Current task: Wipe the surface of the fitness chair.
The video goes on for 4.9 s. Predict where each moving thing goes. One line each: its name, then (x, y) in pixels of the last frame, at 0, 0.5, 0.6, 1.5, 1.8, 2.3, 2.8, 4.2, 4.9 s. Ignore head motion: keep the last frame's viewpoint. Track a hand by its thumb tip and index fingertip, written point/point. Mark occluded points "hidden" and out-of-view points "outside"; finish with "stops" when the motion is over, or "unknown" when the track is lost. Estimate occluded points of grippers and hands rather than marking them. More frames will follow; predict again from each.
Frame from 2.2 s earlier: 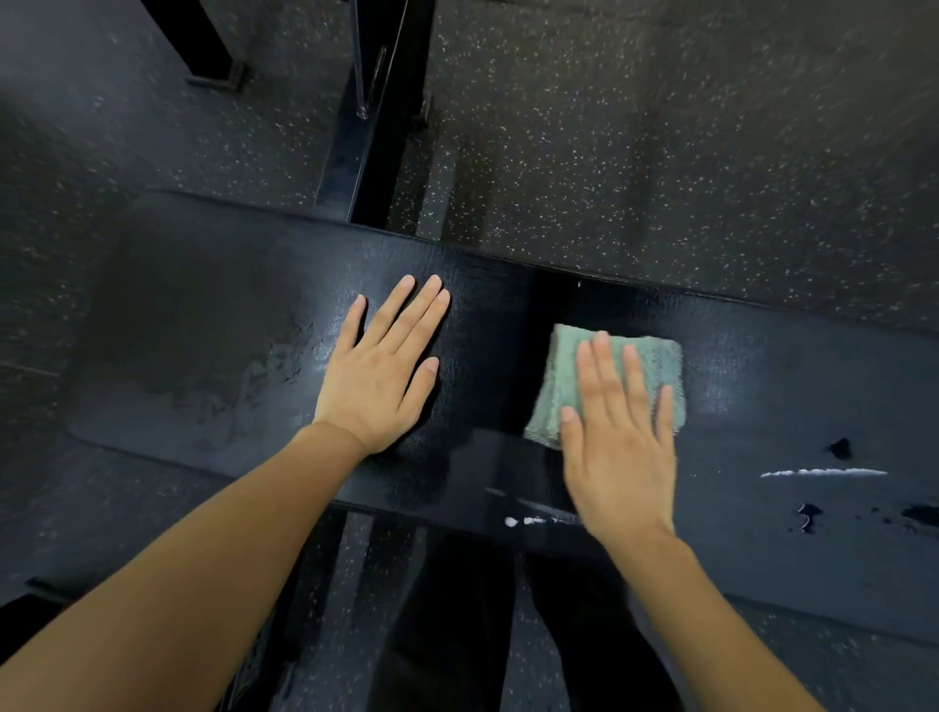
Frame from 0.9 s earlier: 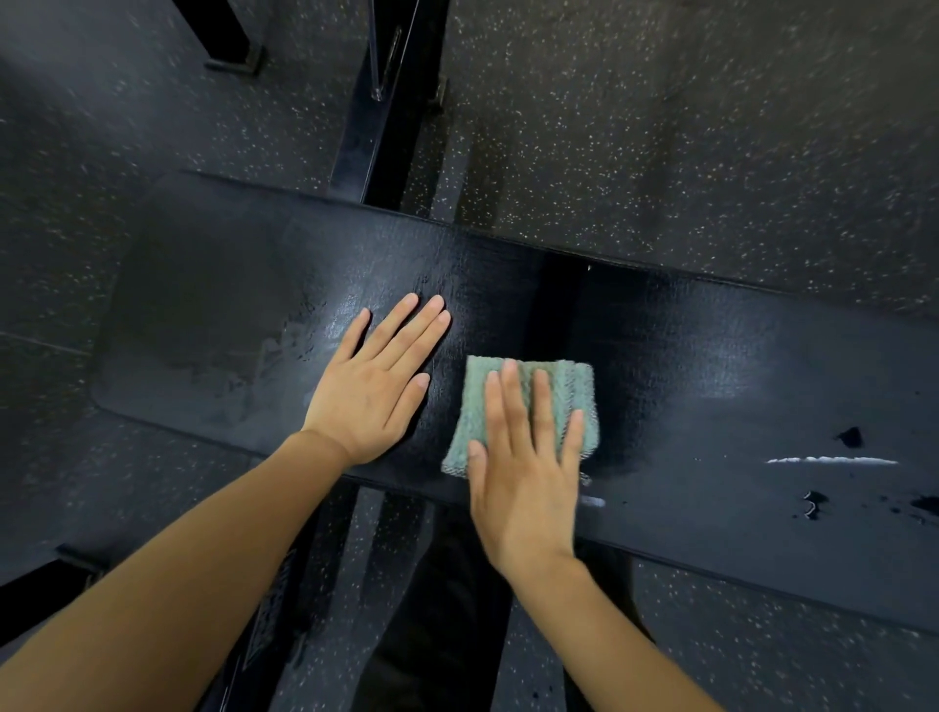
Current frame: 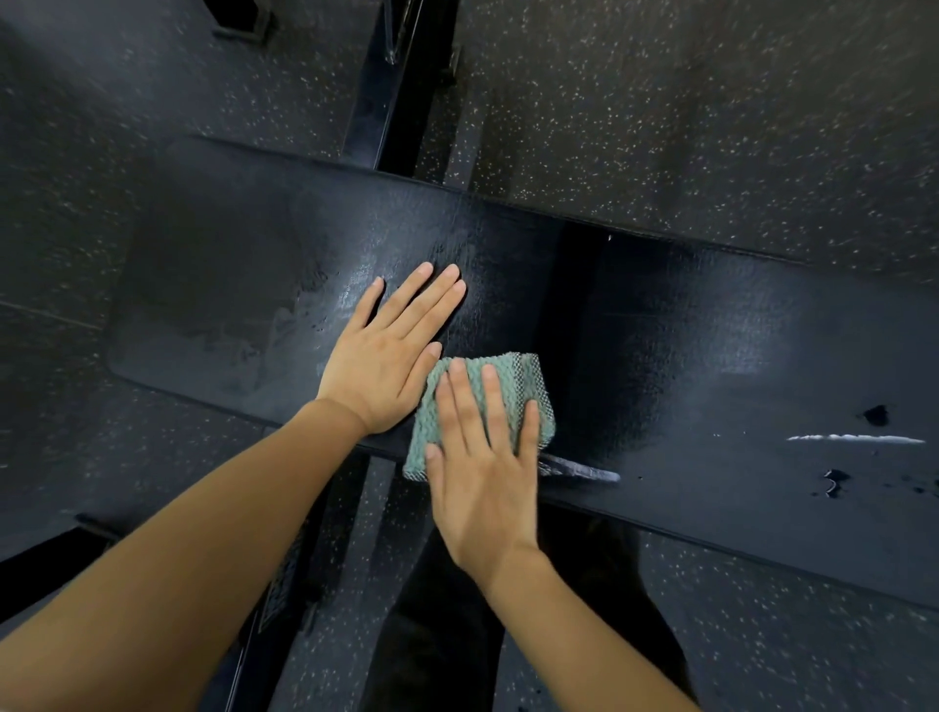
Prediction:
folded green cleaning cloth: (481, 417) (608, 447) (602, 443) (643, 446) (527, 414) (672, 442) (553, 430) (699, 474) (774, 422)
left hand: (432, 339)/(453, 282) (432, 338)/(453, 281) (432, 339)/(454, 281) (433, 338)/(452, 281) (433, 339)/(453, 281) (442, 343)/(468, 291) (483, 339)/(512, 286) (486, 340)/(513, 285) (565, 357)/(594, 300)
right hand: (441, 439)/(456, 374) (569, 467)/(582, 402) (559, 462)/(582, 399) (596, 464)/(624, 403) (483, 436)/(505, 370) (631, 458)/(653, 398) (512, 451)/(527, 384) (654, 491)/(678, 427) (736, 437)/(753, 375)

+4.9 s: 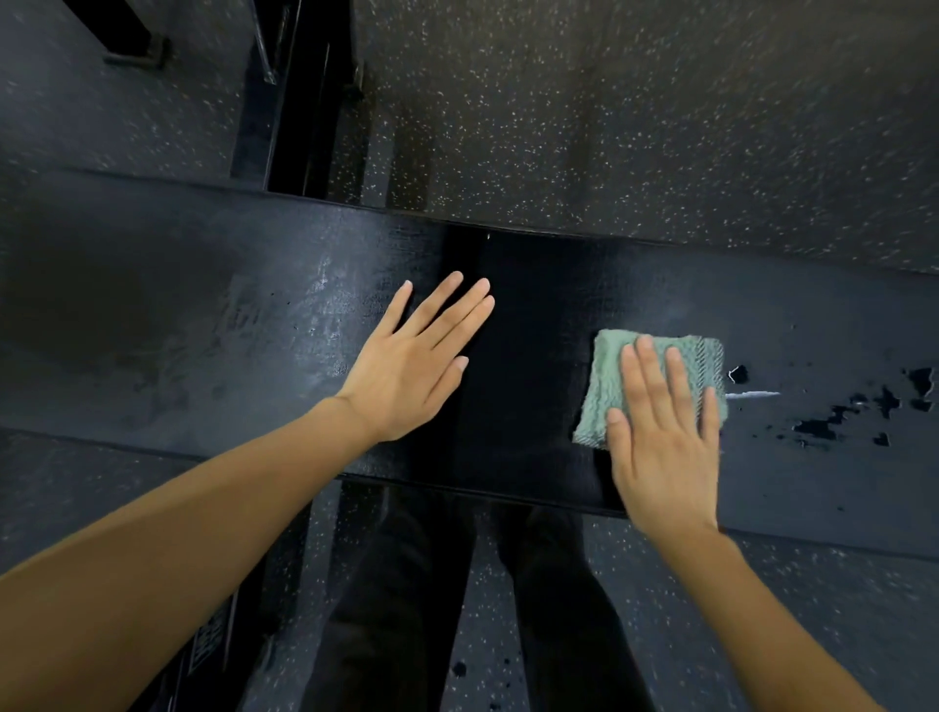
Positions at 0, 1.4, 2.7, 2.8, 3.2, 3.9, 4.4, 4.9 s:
folded green cleaning cloth: (651, 391) (623, 315) (756, 296) (781, 296) (660, 322) (764, 335) (751, 381) (647, 404)
left hand: (459, 352)/(482, 296) (499, 348)/(513, 291) (550, 352)/(563, 293) stops
right hand: (621, 409)/(631, 350) (587, 327)/(604, 272) (720, 312)/(733, 252) (744, 309)/(764, 252) (609, 341)/(626, 286) (708, 341)/(754, 298) (716, 403)/(728, 343) (604, 429)/(621, 370)

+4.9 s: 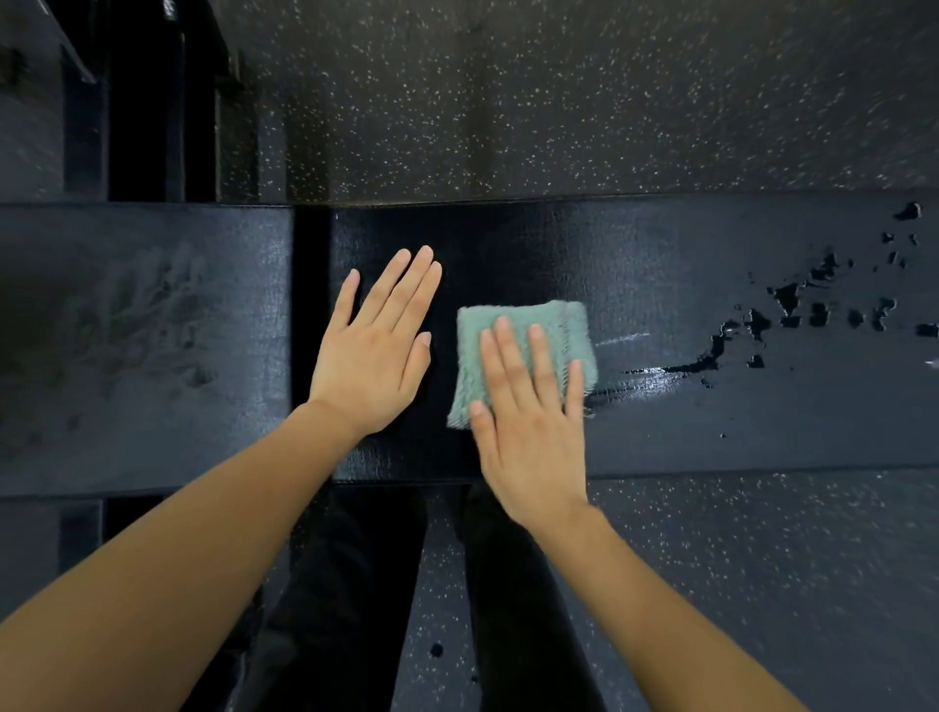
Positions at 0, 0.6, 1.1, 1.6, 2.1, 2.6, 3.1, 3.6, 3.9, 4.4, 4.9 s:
folded green cleaning cloth: (524, 364) (653, 343) (596, 371) (558, 404) (633, 416) (552, 398) (651, 384) (696, 328) (708, 257) (711, 364) (711, 268)
left hand: (420, 330)/(426, 265) (421, 329)/(425, 265) (423, 330)/(426, 266) (431, 347)/(436, 281) (435, 363)/(441, 297) (436, 363)/(441, 298) (441, 362)/(439, 297) (585, 329)/(592, 266) stops
right hand: (483, 396)/(495, 333) (611, 362)/(645, 311) (564, 404)/(572, 340) (510, 434)/(538, 375) (610, 446)/(615, 387) (506, 425)/(521, 367) (623, 414)/(627, 354) (647, 345)/(674, 288) (658, 268)/(689, 210) (659, 380)/(689, 321) (633, 288)/(680, 223)

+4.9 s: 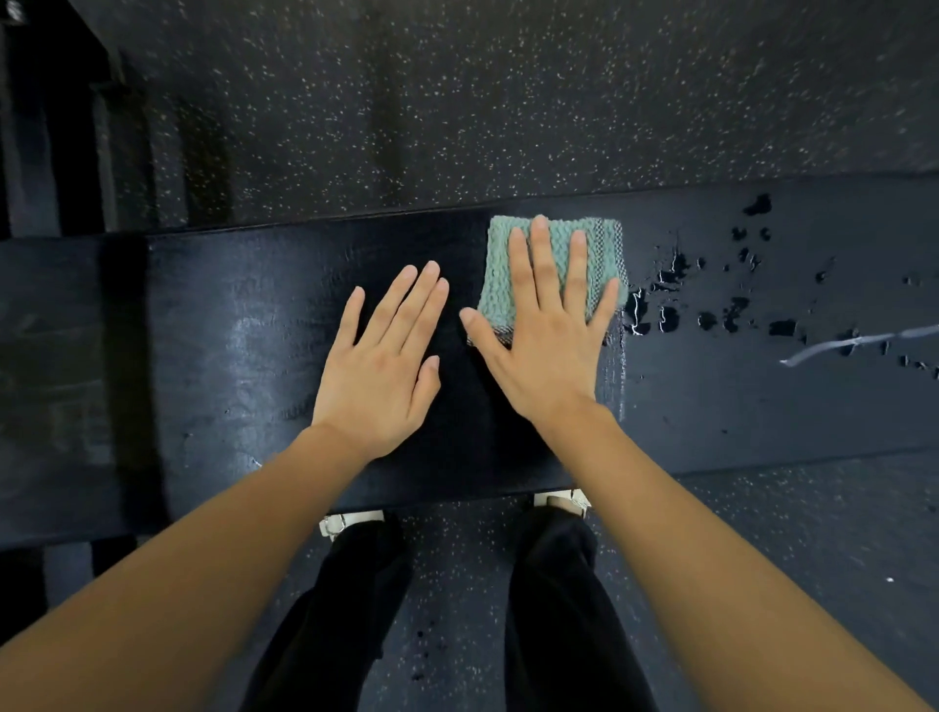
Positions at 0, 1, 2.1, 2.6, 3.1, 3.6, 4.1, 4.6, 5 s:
folded green cleaning cloth: (552, 279) (673, 234) (687, 240) (700, 293) (691, 324) (716, 347) (641, 378) (708, 391) (640, 405)
left hand: (429, 351)/(431, 280) (476, 338)/(469, 271) (477, 340)/(472, 272) (485, 347)/(496, 283) stops
right hand: (471, 304)/(522, 231) (604, 268)/(637, 199) (626, 258)/(661, 200) (662, 323)/(667, 260) (636, 341)/(663, 282) (681, 371)/(685, 311) (585, 398)/(602, 339) (674, 413)/(682, 354) (589, 425)/(606, 367)

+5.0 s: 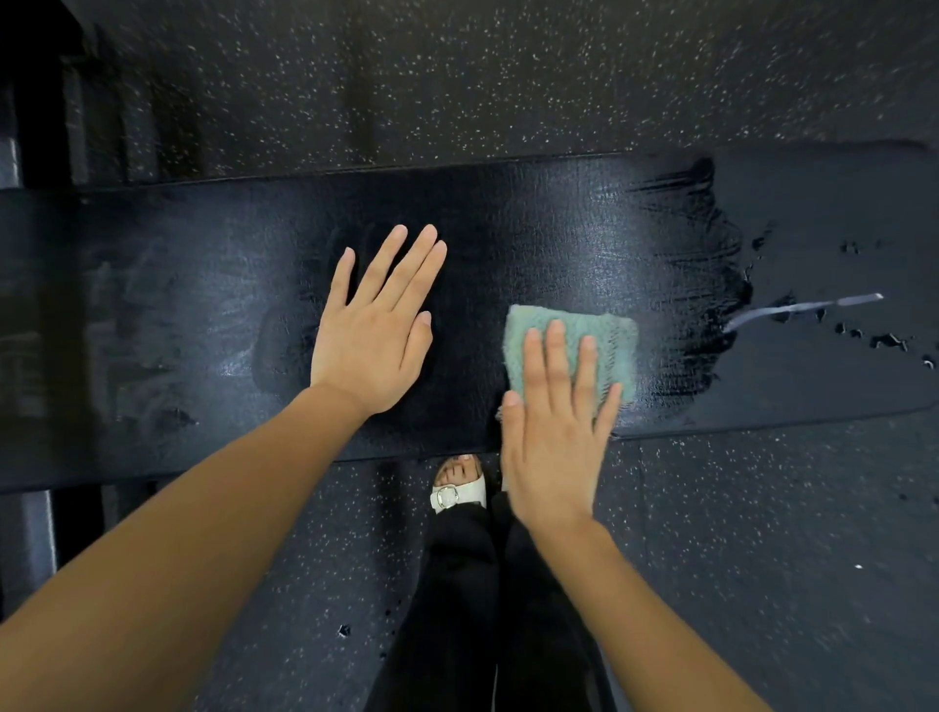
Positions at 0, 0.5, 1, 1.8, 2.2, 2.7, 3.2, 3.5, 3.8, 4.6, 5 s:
folded green cleaning cloth: (569, 367) (572, 371) (515, 383) (605, 362) (513, 345) (692, 285) (604, 274) (725, 231) (782, 209) (810, 178) (783, 174)
left hand: (419, 308)/(431, 243) (419, 308)/(431, 243) (418, 307)/(431, 242) (419, 308)/(430, 241) (419, 305)/(429, 242) (467, 313)/(451, 249) (513, 300)/(492, 238) (561, 293)/(540, 231) (576, 289)/(555, 227) stops
right hand: (519, 386)/(539, 330) (547, 403)/(545, 343) (466, 413)/(480, 349) (555, 387)/(576, 329) (486, 387)/(480, 327) (664, 318)/(657, 260) (596, 323)/(569, 271) (705, 272)/(685, 216) (742, 248)/(744, 188) (785, 216)/(771, 158) (738, 214)/(742, 154)

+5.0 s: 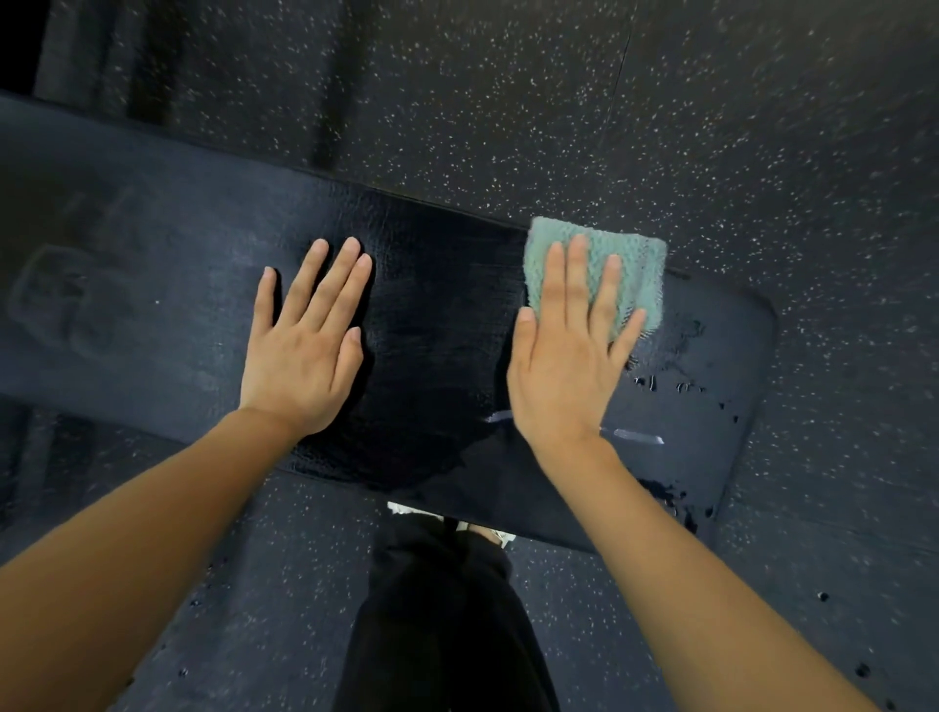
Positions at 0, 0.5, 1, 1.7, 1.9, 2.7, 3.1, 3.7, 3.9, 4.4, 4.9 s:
folded green cleaning cloth: (594, 282) (573, 286) (671, 311) (714, 317) (704, 313) (730, 329) (657, 319) (672, 382) (681, 341) (578, 423) (591, 363)
left hand: (351, 323)/(356, 254) (406, 328)/(418, 266) (442, 332)/(466, 270) (440, 331)/(468, 270) (440, 331)/(468, 270) (439, 330)/(469, 269) (439, 330)/(468, 266) (439, 328)/(468, 266) (438, 329)/(467, 267) (438, 340)/(463, 276) (430, 357)/(457, 295)
right hand: (535, 307)/(566, 248) (544, 322)/(547, 259) (613, 331)/(647, 278) (677, 339)/(698, 282) (650, 329)/(684, 278) (697, 356)/(719, 299) (605, 344)/(632, 288) (638, 412)/(649, 349) (643, 364)/(664, 304) (530, 450)/(556, 389) (540, 381)/(577, 320)

